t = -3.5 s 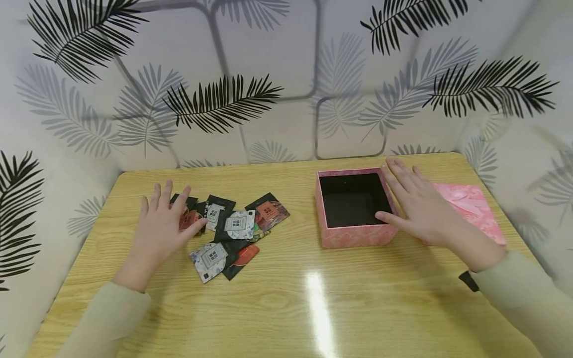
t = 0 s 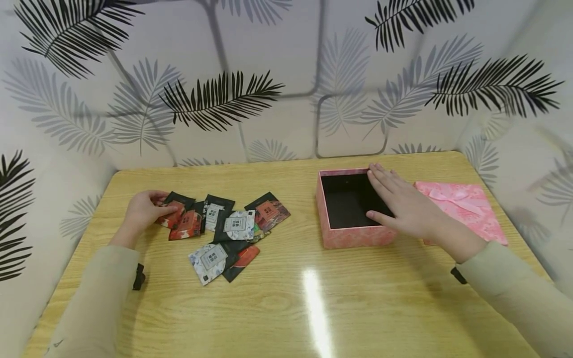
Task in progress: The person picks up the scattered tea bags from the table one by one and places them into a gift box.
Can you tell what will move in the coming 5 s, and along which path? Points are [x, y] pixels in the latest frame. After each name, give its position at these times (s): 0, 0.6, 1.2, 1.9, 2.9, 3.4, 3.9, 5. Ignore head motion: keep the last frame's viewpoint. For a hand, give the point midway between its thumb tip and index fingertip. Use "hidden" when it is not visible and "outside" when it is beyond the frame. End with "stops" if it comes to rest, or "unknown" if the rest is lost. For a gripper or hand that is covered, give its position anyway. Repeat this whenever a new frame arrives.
red and black tea bag: [174, 210] [168, 211] [165, 212] [167, 206] [200, 189] [227, 178] [259, 174] [329, 171]
left hand: [183, 199] [178, 199] [169, 195] [167, 189] [199, 170] [225, 159] [255, 155] [317, 155]

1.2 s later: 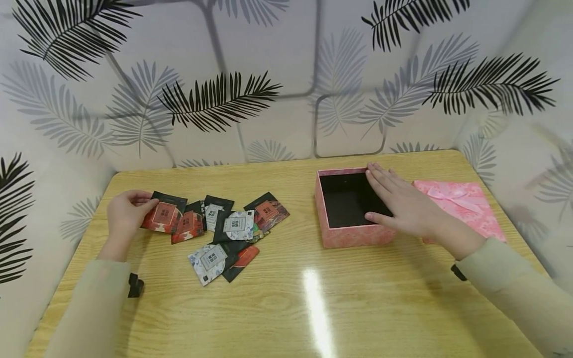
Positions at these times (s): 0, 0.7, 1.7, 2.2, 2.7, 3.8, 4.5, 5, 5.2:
red and black tea bag: [164, 213] [166, 207] [198, 189] [225, 178] [257, 174] [327, 170] [345, 189] [345, 201] [344, 206]
left hand: [168, 196] [166, 190] [198, 170] [223, 159] [253, 155] [315, 155] [336, 171] [344, 183] [346, 189]

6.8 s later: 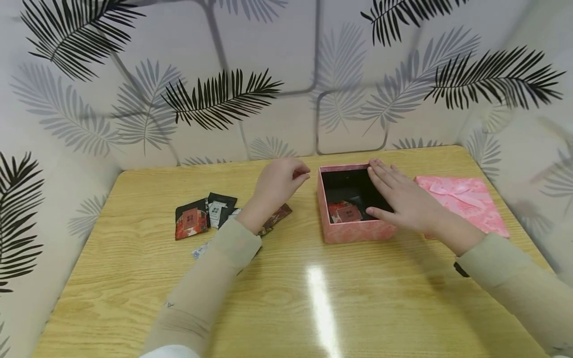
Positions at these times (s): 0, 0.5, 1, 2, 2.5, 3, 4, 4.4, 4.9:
left hand: [309, 175] [277, 181] [250, 189] [208, 194] [204, 197] [206, 203] [206, 202] [202, 199] [200, 198]

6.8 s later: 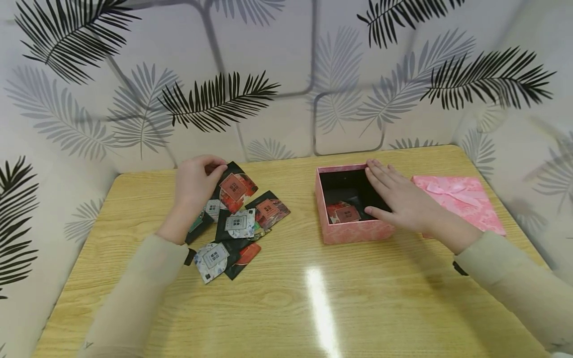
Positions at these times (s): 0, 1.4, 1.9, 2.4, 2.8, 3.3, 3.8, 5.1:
red and black tea bag: [234, 188] [324, 172] [345, 183] [346, 200] [346, 205] [343, 209] stops
left hand: [232, 166] [316, 151] [336, 162] [344, 179] [349, 185] [349, 190] [345, 183] [290, 167]

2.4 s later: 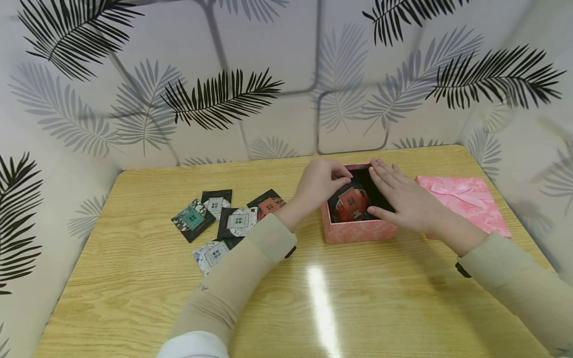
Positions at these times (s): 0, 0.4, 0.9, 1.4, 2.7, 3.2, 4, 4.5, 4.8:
left hand: [347, 178] [352, 184] [352, 189] [348, 182] [292, 166] [259, 168] [215, 178] [206, 186] [203, 192]

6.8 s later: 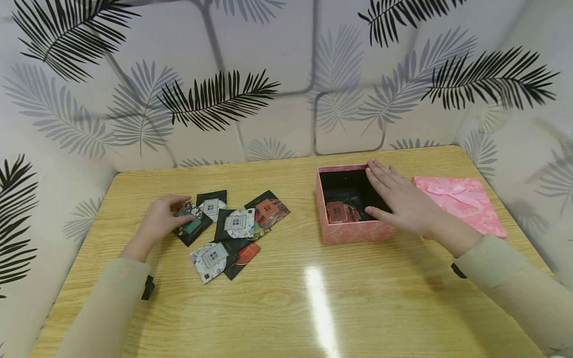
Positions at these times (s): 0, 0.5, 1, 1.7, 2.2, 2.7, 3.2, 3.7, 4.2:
green and black tea bag: [191, 223] [188, 226] [181, 225] [184, 214] [200, 200] [232, 186] [266, 178] [299, 175] [326, 171]
left hand: [202, 206] [194, 205] [186, 203] [190, 190] [209, 175] [240, 163] [272, 156] [300, 151] [319, 149]

